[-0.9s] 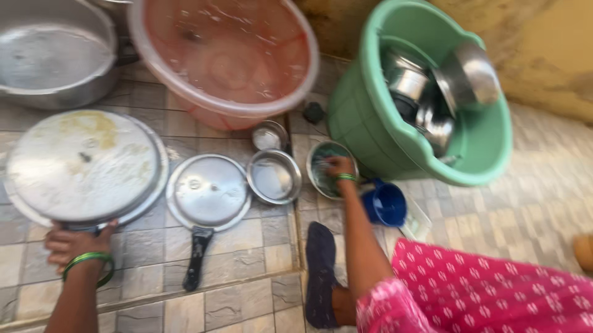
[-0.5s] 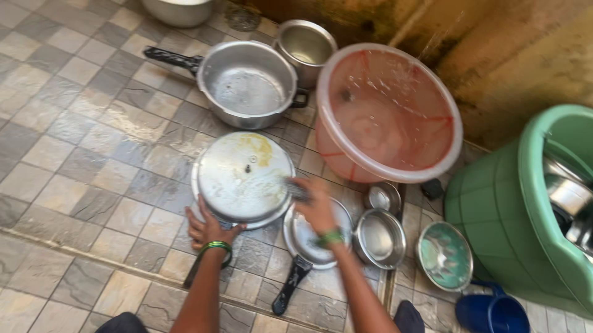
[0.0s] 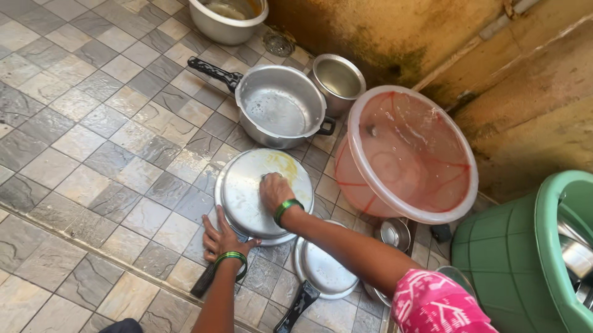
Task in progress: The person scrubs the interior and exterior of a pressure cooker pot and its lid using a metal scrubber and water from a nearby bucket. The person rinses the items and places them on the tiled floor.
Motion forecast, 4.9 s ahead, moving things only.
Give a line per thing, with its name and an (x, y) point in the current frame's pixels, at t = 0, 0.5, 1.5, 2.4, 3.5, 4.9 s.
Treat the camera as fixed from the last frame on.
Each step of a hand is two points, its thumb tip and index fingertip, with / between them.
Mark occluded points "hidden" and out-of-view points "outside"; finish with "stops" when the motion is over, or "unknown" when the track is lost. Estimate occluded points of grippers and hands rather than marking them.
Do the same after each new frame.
steel wool scrubber: (265, 179) (274, 184) (261, 186) (263, 185) (268, 186) (252, 201)
right hand: (269, 190)/(271, 180) (274, 180)/(280, 179) (276, 192)/(264, 176) (278, 190)/(264, 172) (270, 186)/(273, 184) (263, 215)/(252, 192)

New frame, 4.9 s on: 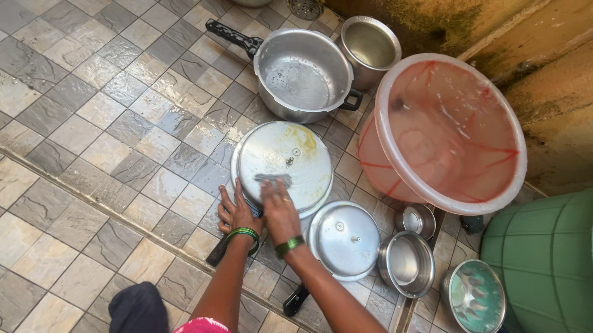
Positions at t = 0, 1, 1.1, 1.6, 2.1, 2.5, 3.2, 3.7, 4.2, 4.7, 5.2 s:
steel wool scrubber: (271, 179) hidden hidden hidden hidden (326, 150) (296, 214) (323, 156) (271, 219) (325, 163) (300, 193)
left hand: (268, 220)/(236, 176) (300, 202)/(290, 177) (304, 202)/(292, 175) (310, 206)/(289, 184) (302, 201)/(291, 173) (284, 198)/(269, 145) (280, 196)/(267, 142) (282, 195)/(267, 142) (280, 195)/(265, 141) (282, 195)/(265, 143) (262, 168)/(267, 139)
right hand: (282, 195)/(271, 170) (240, 166)/(239, 164) (239, 164)/(238, 162) (239, 161)/(239, 161) (274, 124)/(273, 120) (328, 161)/(327, 157) (299, 213)/(315, 206) (332, 158)/(336, 152) (277, 222)/(291, 219) (331, 163)/(330, 164) (297, 205)/(297, 192)

